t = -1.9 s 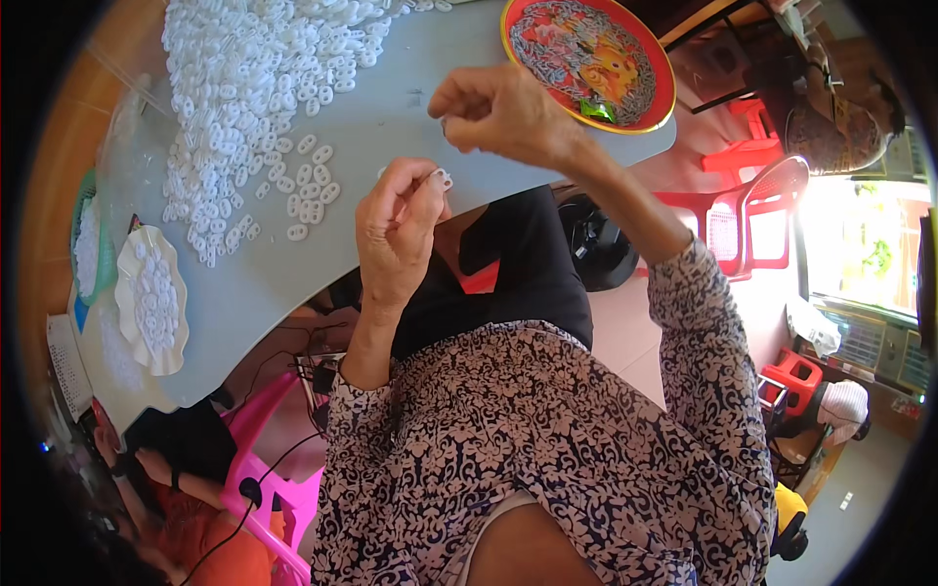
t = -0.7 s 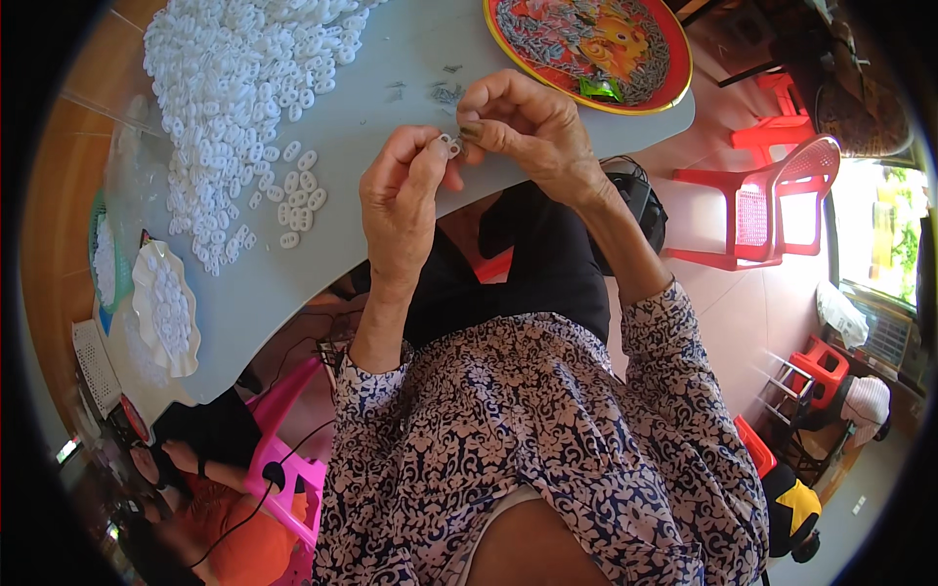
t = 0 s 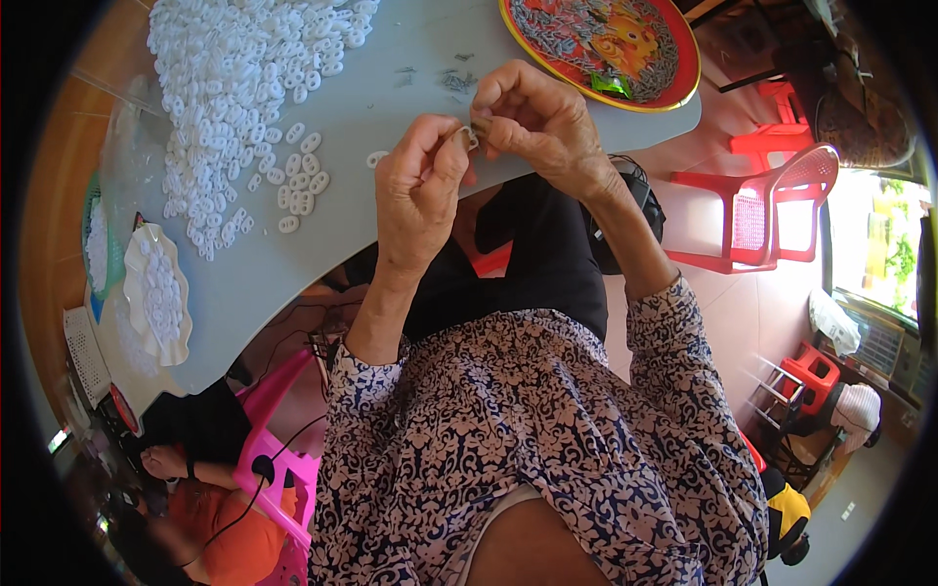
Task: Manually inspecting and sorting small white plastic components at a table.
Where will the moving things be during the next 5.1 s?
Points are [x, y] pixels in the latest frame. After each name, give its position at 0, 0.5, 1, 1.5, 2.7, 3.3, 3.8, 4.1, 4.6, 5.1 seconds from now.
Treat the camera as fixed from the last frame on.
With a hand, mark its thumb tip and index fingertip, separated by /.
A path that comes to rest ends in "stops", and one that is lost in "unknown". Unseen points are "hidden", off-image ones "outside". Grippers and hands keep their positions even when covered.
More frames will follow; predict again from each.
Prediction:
white oval two-hole plastic shell: [377, 158] [377, 158] [377, 158] [377, 158] [378, 157] [452, 125] [462, 126] [460, 126] [462, 139] [465, 139]
left hand: [459, 136]/[471, 135] [468, 143]/[476, 139] [464, 147]/[473, 144] [459, 143]/[467, 144] [379, 161]/[377, 145] [440, 115]/[448, 116] [454, 121]/[456, 114] [438, 109]/[446, 122] [445, 113]/[441, 137] [446, 124]/[441, 143]
right hand: [483, 126]/[478, 107] [483, 128]/[473, 94] [467, 126]/[469, 126] [479, 114]/[471, 116] [471, 138]/[461, 128] [466, 150]/[455, 106] [465, 147]/[457, 113] [469, 143]/[460, 113] [459, 155]/[454, 111] [460, 156]/[470, 129]

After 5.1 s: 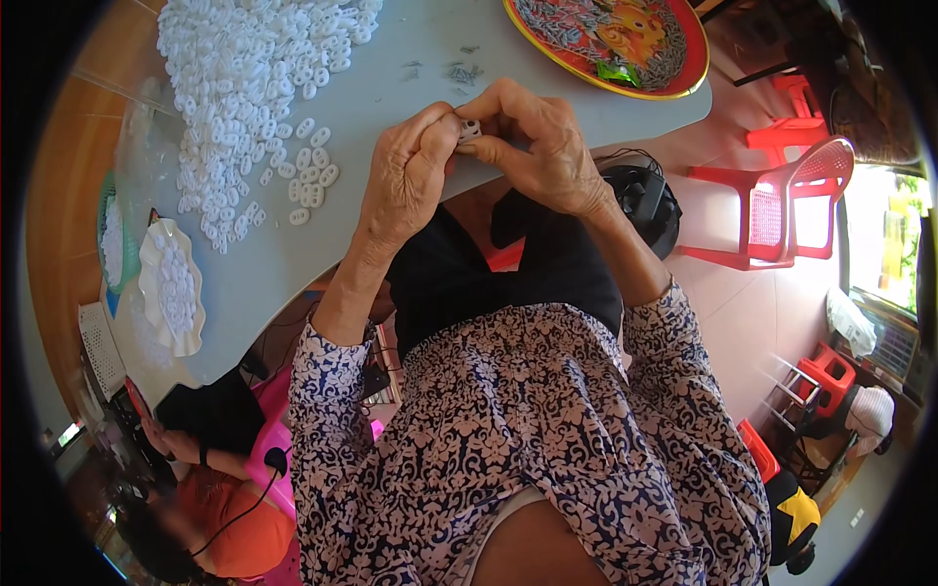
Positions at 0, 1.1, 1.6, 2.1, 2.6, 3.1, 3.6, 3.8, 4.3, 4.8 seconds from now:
small white plastic insert: hidden hidden hidden hidden hidden [345, 77] [367, 106] [382, 101] [417, 113] [437, 116]
left hand: [450, 116]/[447, 135] [431, 148]/[439, 180] [454, 161]/[463, 187] [478, 169]/[476, 179] [466, 166]/[467, 181] [350, 143]/[377, 147] [365, 117]/[370, 110] [376, 110]/[390, 110] [389, 106]/[413, 124] [423, 116]/[439, 111]
right hand: [465, 148]/[474, 120] outside [346, 32]/[326, 31] [360, 52]/[347, 51] [361, 98]/[362, 94] [354, 87]/[368, 90] [379, 93]/[380, 94] [391, 97]/[386, 95] [419, 99]/[411, 103] [445, 105]/[444, 104]

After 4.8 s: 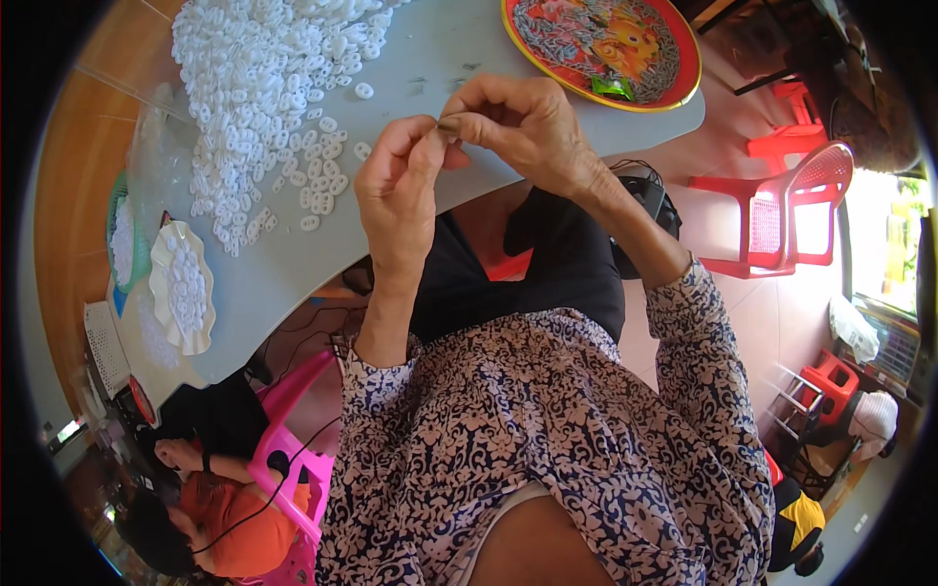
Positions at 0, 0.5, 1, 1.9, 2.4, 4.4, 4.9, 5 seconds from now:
small white plastic insert: [444, 130] [455, 150] [466, 160] [477, 163] [479, 163] [475, 146] [470, 139] [471, 137]
left hand: [431, 130]/[445, 126] [445, 150]/[457, 152] [460, 160]/[466, 161] [471, 166]/[478, 166] [473, 165]/[481, 165] [465, 143]/[474, 147] [462, 140]/[473, 142] [467, 139]/[478, 141]
right hand: [452, 120]/[451, 119] [500, 66]/[502, 57] [472, 62]/[472, 60] [452, 66]/[450, 65] [439, 76]/[446, 71] [480, 131]/[478, 133] stops

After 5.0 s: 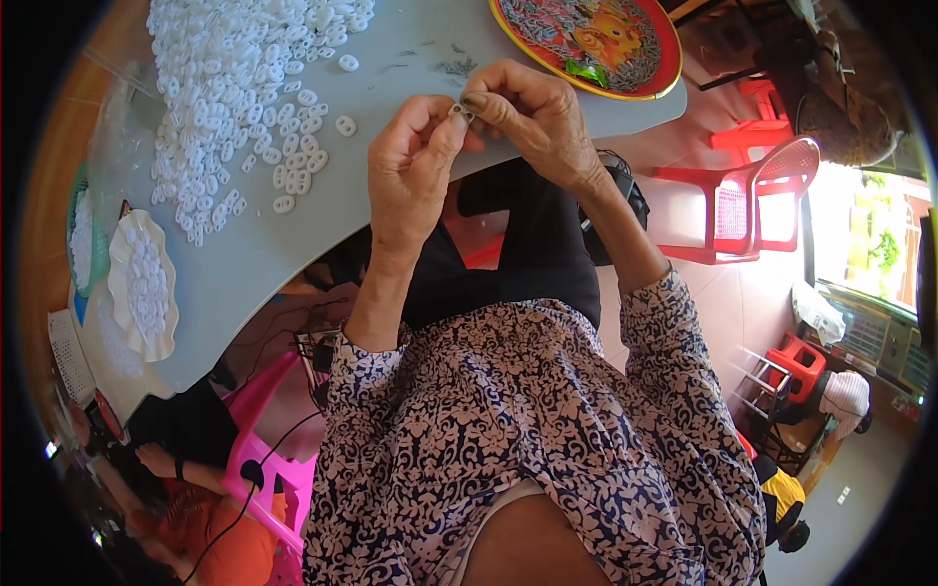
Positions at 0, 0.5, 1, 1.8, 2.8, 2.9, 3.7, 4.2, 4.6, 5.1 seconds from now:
small white plastic insert: [462, 113] [464, 110] [467, 111] [434, 136] [426, 145] [433, 144] [438, 115] [391, 141] [353, 165] [391, 177]
white oval two-hole plastic shell: [346, 125] [346, 125] [346, 125] hidden [407, 127] [415, 126] [378, 131] [358, 134] stops
left hand: [458, 114]/[468, 117] [462, 111]/[468, 111] [463, 114]/[467, 117] [328, 152]/[342, 124] [391, 127]/[392, 119] [398, 125]/[400, 119] [372, 131]/[377, 115] [368, 114]/[370, 102] [339, 168]/[347, 161] [380, 172]/[391, 169]
right hand: [468, 103]/[468, 104] [468, 95]/[473, 103] [468, 97]/[471, 108] [440, 138]/[444, 131] [435, 153]/[425, 102] [436, 153]/[427, 100] [458, 116]/[446, 92] [435, 142]/[433, 117] [417, 166]/[416, 150] [403, 140]/[405, 135]

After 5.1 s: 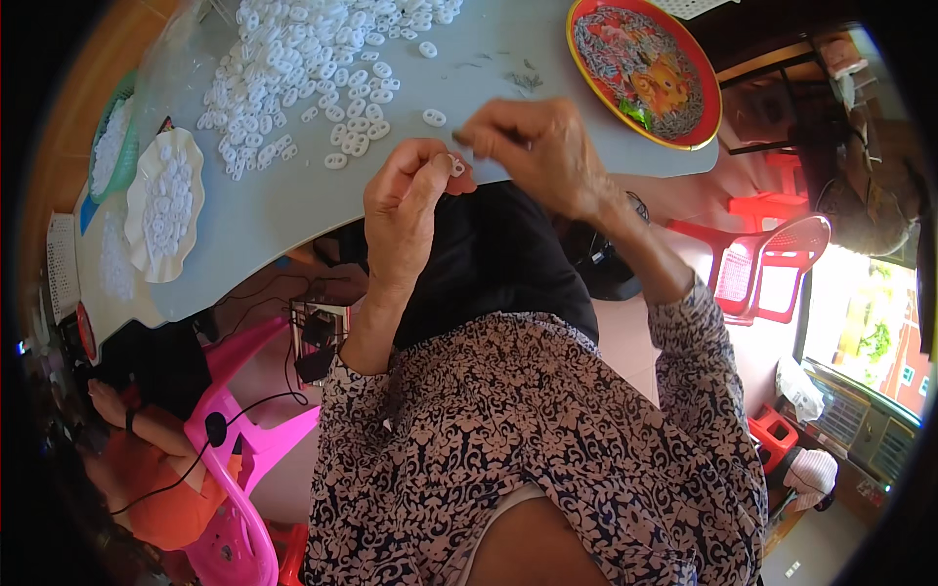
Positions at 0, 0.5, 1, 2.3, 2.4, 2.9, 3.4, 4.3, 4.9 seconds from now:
small white plastic insert: [454, 166] [462, 153] [462, 149] [478, 133] [483, 131] [489, 125] [486, 125] [495, 126] [495, 127]
left hand: [446, 158]/[455, 159] [455, 150]/[461, 150] [459, 150]/[461, 150] [468, 129]/[477, 129] [470, 126]/[479, 127] [481, 122]/[486, 126] [482, 124]/[491, 126] [494, 133]/[494, 136] [495, 130]/[496, 133]
right hand: [474, 135]/[476, 131] [474, 57]/[482, 59] [475, 54]/[471, 54] [490, 128]/[496, 131] [494, 119]/[496, 121] [503, 108]/[495, 107] [503, 110]/[496, 92] [495, 114]/[498, 122] [502, 112]/[499, 121]

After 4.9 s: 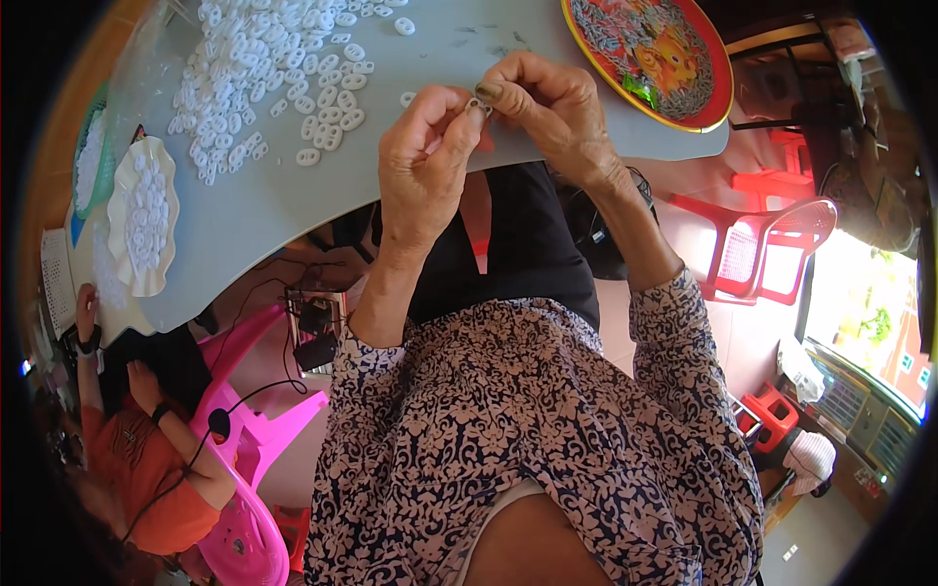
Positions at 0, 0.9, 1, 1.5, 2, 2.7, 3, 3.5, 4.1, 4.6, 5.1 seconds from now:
small white plastic insert: [478, 107] [480, 103] [479, 102] [487, 101] [488, 97] [487, 95] [487, 91] [486, 90] [490, 87] [494, 83] hidden
white oval two-hole plastic shell: [409, 100] [417, 99] [419, 96] hidden hidden hidden hidden [463, 67] [478, 69] [491, 68] [482, 98]
white oval two-hole plastic shell: hidden [389, 53] [389, 53] [389, 53] [389, 53] [389, 53] [392, 52] hidden hidden hidden [481, 81]
left hand: [478, 111]/[479, 114] [408, 109]/[417, 85] [411, 110]/[415, 88] [368, 36]/[366, 26] [377, 15]/[387, 5] [381, 61]/[376, 50] [389, 63]/[392, 43] [453, 54]/[454, 52] [471, 58]/[466, 54] [472, 58]/[468, 71] [468, 69]/[461, 89]
right hand: [485, 91]/[482, 100] [483, 95]/[476, 94] [482, 97]/[474, 95] [488, 102]/[483, 99] [488, 104]/[482, 101] [483, 108]/[473, 99] [484, 102]/[473, 92] [489, 97]/[480, 60] [492, 94]/[489, 52] [499, 87]/[496, 50] [476, 111]/[478, 67]

